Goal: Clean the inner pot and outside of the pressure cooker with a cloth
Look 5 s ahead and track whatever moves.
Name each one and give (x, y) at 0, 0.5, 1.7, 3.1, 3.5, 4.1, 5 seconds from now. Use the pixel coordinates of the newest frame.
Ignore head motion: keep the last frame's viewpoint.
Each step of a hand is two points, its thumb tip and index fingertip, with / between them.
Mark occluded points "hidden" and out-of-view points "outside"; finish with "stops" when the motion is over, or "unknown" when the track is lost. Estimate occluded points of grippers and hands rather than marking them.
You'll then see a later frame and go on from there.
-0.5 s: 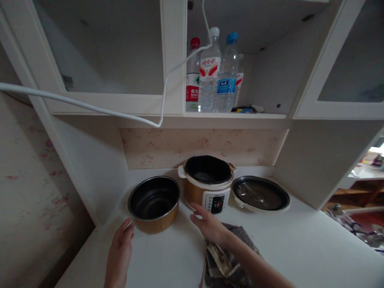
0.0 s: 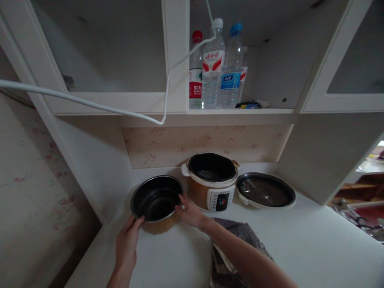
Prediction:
black and copper inner pot: (157, 203) (169, 163) (212, 165) stops
white and brown pressure cooker lid: (265, 190) (265, 190) (265, 190) hidden (264, 186) (264, 181) hidden
left hand: (142, 216)/(142, 211) (150, 183)/(147, 180) (200, 168)/(201, 168) (183, 181)/(190, 167) stops
right hand: (175, 209)/(178, 196) (198, 178)/(198, 163) (233, 168)/(230, 167) unknown

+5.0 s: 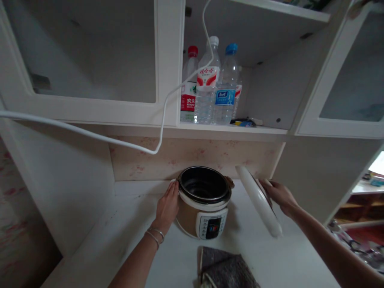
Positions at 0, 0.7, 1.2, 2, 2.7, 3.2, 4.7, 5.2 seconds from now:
grey-brown cloth: (226, 271) (226, 271) (226, 271) (226, 271) (226, 271) (226, 271) (261, 239) (223, 172)

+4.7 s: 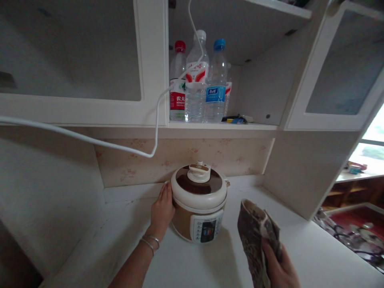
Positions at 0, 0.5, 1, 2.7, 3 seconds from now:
grey-brown cloth: (257, 236) (217, 171) (207, 168) (220, 173) (222, 176)
right hand: (265, 240)/(262, 234) (201, 165)/(201, 162) (197, 159)/(195, 159) (195, 163)/(199, 162) (212, 186)/(209, 178)

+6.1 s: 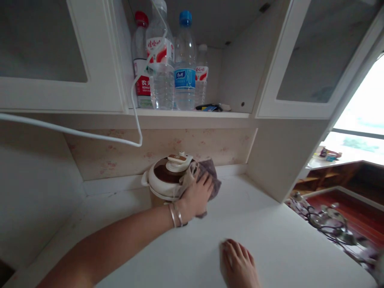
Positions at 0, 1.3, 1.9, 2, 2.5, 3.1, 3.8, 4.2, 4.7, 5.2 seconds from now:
grey-brown cloth: (203, 176) (176, 149) (145, 190) (150, 205) (185, 186) (200, 182) (209, 185) (209, 191) (172, 221) (162, 226)
left hand: (206, 201)/(211, 187) (173, 149)/(177, 144) (146, 199)/(139, 186) (151, 214)/(144, 202) (183, 205)/(191, 195) (209, 200)/(214, 191) (216, 206)/(217, 206) (215, 204)/(218, 200) (161, 228)/(174, 233) (151, 236)/(165, 235)

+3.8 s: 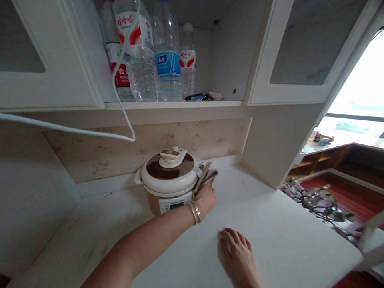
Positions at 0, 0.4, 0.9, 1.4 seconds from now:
grey-brown cloth: (205, 178) (204, 184) (167, 217) (159, 222)
left hand: (212, 198)/(214, 198) (211, 197)/(214, 192) (156, 225)/(169, 229) (149, 232)/(162, 230)
right hand: (223, 240)/(219, 234) (223, 240)/(219, 235) (224, 247)/(219, 235) (225, 248)/(219, 236)

